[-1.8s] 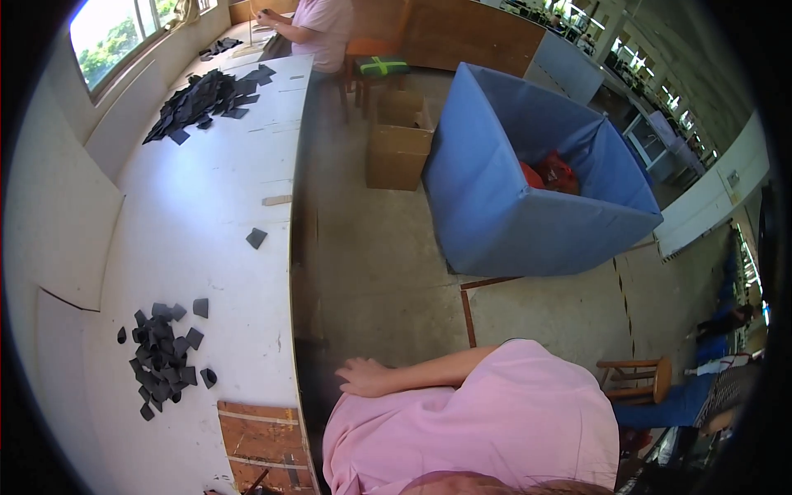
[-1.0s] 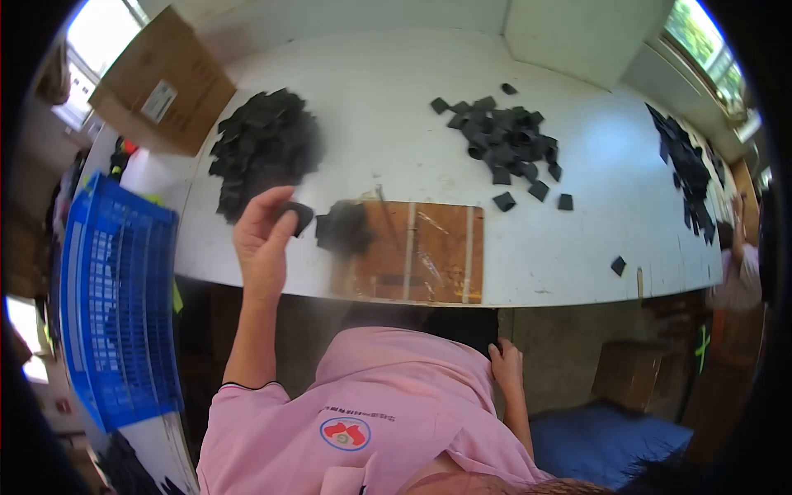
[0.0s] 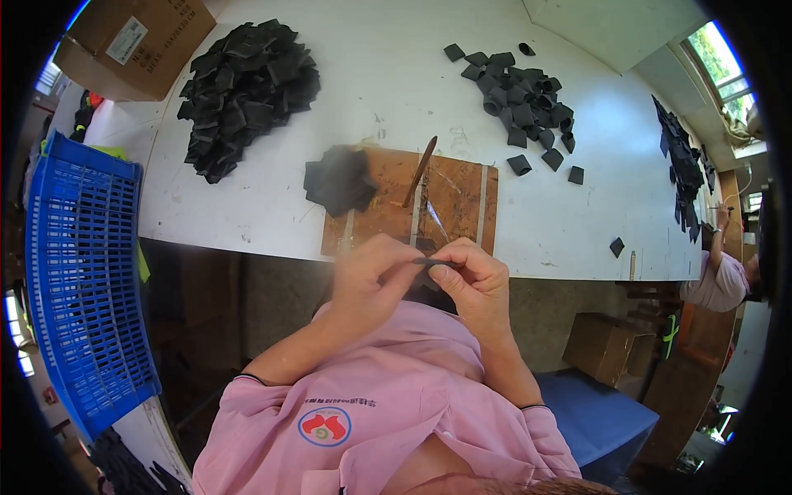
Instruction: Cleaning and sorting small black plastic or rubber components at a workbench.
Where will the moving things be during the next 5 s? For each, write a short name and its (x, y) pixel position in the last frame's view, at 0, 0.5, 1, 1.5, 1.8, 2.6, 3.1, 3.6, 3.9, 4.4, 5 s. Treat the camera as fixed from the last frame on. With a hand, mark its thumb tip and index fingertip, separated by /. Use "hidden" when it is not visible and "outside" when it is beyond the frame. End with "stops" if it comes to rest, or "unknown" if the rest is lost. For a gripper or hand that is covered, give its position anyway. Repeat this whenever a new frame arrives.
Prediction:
small black fabric sleeve: (428, 264) (458, 212) (446, 161) (556, 87) (535, 185) stops
small black fabric sleeve: hidden hidden hidden hidden (350, 165) (446, 219) (449, 202) (445, 209) (450, 209) (442, 218) (442, 223)
left hand: (414, 266)/(418, 258) (400, 217)/(408, 178) (423, 159)/(436, 127) (328, 167)/(326, 152) (353, 180)/(342, 164) (420, 225)/(417, 211) (426, 215)/(425, 215) (439, 225)/(430, 226) (440, 226)/(437, 228) (428, 219)/(429, 217) (438, 222)/(436, 205)
right hand: (434, 268)/(434, 259) (463, 213)/(471, 204) (443, 163)/(450, 153) (544, 95)/(532, 93) (455, 211)/(454, 202) (447, 239)/(462, 252) (440, 242)/(468, 224) (452, 232)/(464, 223) (450, 235)/(462, 231) (436, 240)/(449, 221) (453, 221)/(453, 220)

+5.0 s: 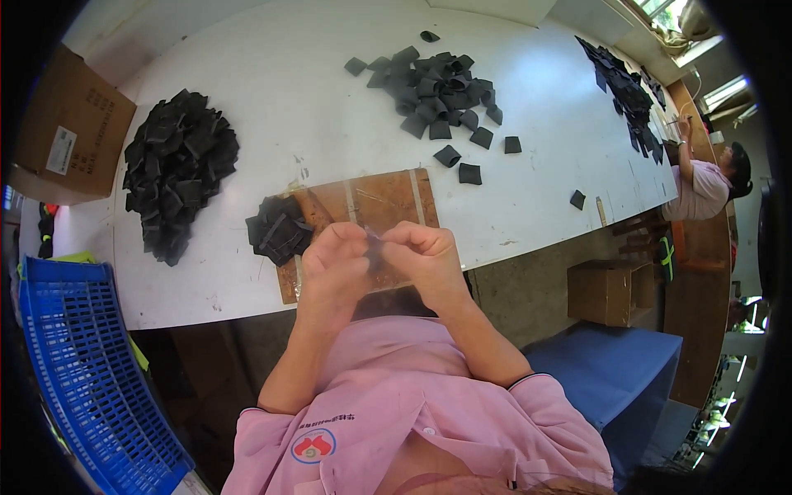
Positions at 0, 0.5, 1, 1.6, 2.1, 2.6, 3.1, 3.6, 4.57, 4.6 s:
small black fabric sleeve: (374, 251) (355, 246) (307, 201) (320, 212) (294, 200) (310, 198) hidden hidden hidden hidden
left hand: (365, 255)/(359, 239) (331, 257)/(338, 235) (273, 196)/(285, 181) (298, 200)/(274, 160) (257, 211)/(264, 195) (306, 212)/(306, 216) (286, 238)/(279, 224) (331, 272)/(319, 257) (335, 260)/(331, 254) (335, 258)/(329, 251)
right hand: (386, 245)/(386, 243) (371, 210)/(369, 246) (318, 157)/(327, 195) (337, 173)/(345, 169) (328, 206)/(335, 190) (341, 208)/(342, 205) (381, 229)/(376, 240) (339, 259)/(335, 258) (354, 260)/(355, 251) (354, 258)/(354, 249)

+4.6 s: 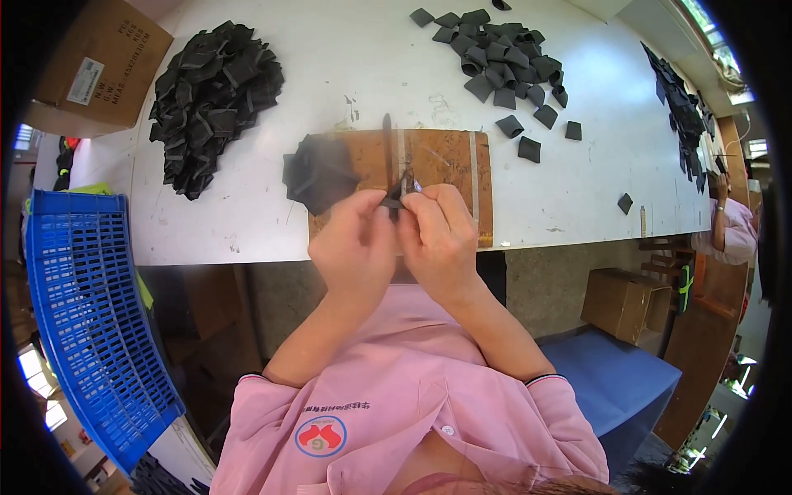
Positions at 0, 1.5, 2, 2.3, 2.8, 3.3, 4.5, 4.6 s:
small black fabric sleeve: (394, 199) (384, 150) (364, 139) (353, 139) (390, 135) (434, 151) (468, 116) (486, 88)
left hand: (384, 208)/(380, 199) (362, 124)/(336, 82) (317, 130)/(331, 126) (310, 136)/(322, 133) (365, 140)/(372, 116) (385, 197)/(373, 167) (363, 198)/(355, 195) (359, 190)/(351, 184)
right hand: (405, 211)/(408, 201) (395, 132)/(405, 130) (391, 152)/(400, 134) (391, 147)/(399, 136) (398, 155)/(406, 150) (464, 158)/(448, 180) (482, 139)/(482, 141) (503, 113)/(496, 114)

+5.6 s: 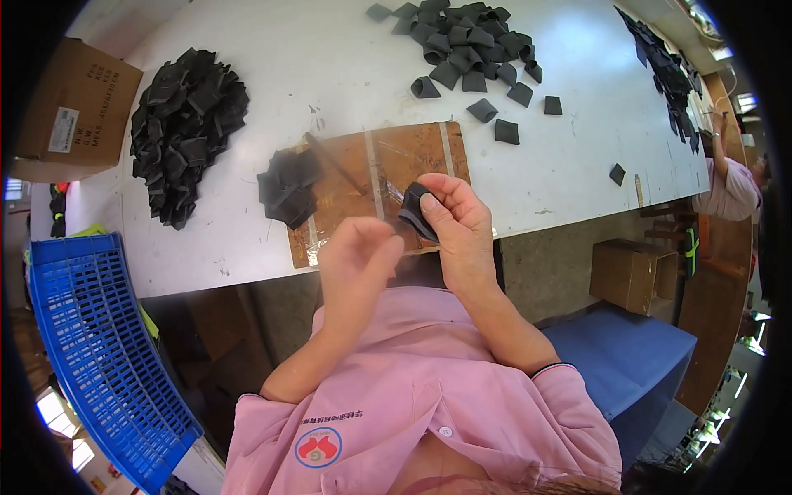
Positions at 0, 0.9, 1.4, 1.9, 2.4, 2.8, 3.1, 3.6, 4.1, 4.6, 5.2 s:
small black fabric sleeve: (418, 210) (383, 209) (374, 223) (310, 151) (333, 169) (346, 162) (322, 161) (303, 153) (322, 152) hidden hidden
left hand: (392, 236)/(387, 232) (378, 234)/(376, 235) (358, 223)/(356, 210) (265, 157)/(279, 126) (300, 166)/(312, 144) (322, 158)/(310, 109) (318, 161)/(314, 123) (255, 159)/(271, 151) (303, 151)/(307, 137) (313, 181)/(312, 175) (343, 204)/(338, 203)
right hand: (425, 197)/(422, 181) (393, 240)/(394, 226) (391, 215)/(383, 220) (328, 117)/(341, 151) (338, 133)/(345, 172) (350, 149)/(373, 125) (324, 193)/(344, 143) (337, 163)/(350, 148) (344, 156)/(363, 155) (399, 181)/(389, 201) (364, 204)/(366, 193)

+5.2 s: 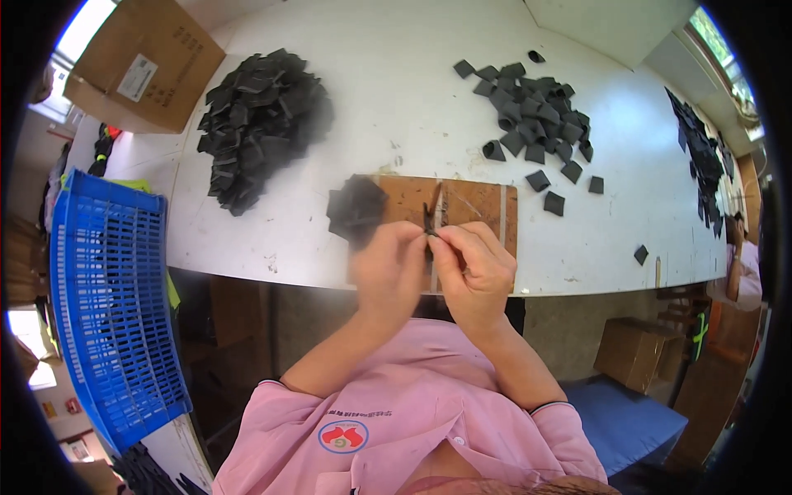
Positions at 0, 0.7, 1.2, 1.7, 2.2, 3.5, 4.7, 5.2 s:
small black fabric sleeve: (429, 226) (434, 238) (435, 197) (404, 180) (405, 198) (457, 208) (446, 251) (540, 158)
left hand: (419, 237)/(415, 235) (406, 226)/(414, 204) (408, 184)/(416, 163) (372, 173)/(380, 170) (376, 190)/(379, 188) (441, 231)/(434, 218) (437, 258)/(433, 258) (356, 224)/(347, 221)
right hand: (438, 242)/(443, 233) (453, 214)/(448, 241) (448, 174)/(448, 190) (430, 206)/(448, 177) (436, 211)/(447, 193) (470, 228)/(447, 248) (457, 257)/(464, 250) (537, 163)/(533, 157)

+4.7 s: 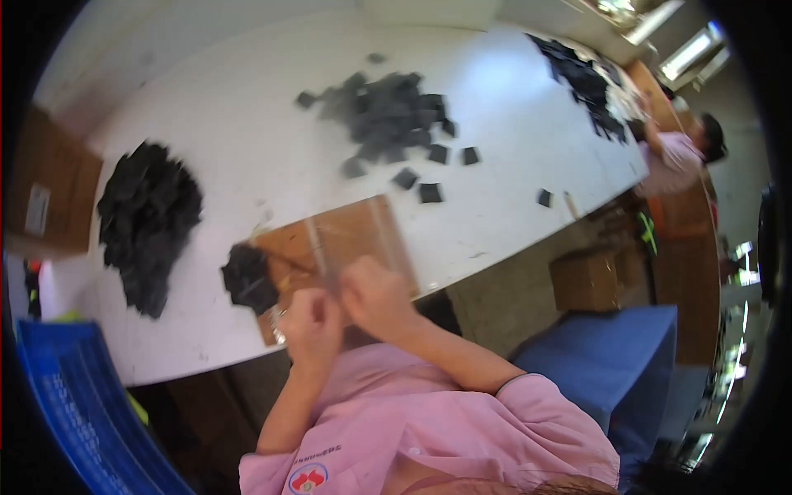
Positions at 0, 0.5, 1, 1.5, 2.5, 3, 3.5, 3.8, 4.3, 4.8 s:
small black fabric sleeve: (337, 287) (398, 157) (377, 181) stops
small black fabric sleeve: hidden (241, 290) (236, 295) (262, 306) (409, 284) (380, 278) (371, 272) (361, 287) (358, 284) (329, 301)
left hand: (329, 297)/(326, 299) (250, 294)/(241, 293) (224, 294)/(225, 298) (240, 313)/(238, 309) (389, 281)/(390, 285) (370, 275)/(374, 281) (351, 278)/(351, 282) (360, 296)/(357, 302) (347, 289)/(338, 272) (312, 299)/(311, 290)
right hand: (348, 290)/(350, 281) (396, 164)/(392, 159) (413, 275)/(406, 267) (611, 457)/(622, 468) (418, 283)/(419, 268) (399, 290)/(403, 278) (380, 308)/(397, 266) (373, 303)/(377, 290) (376, 283)/(376, 275) (339, 289)/(352, 305)

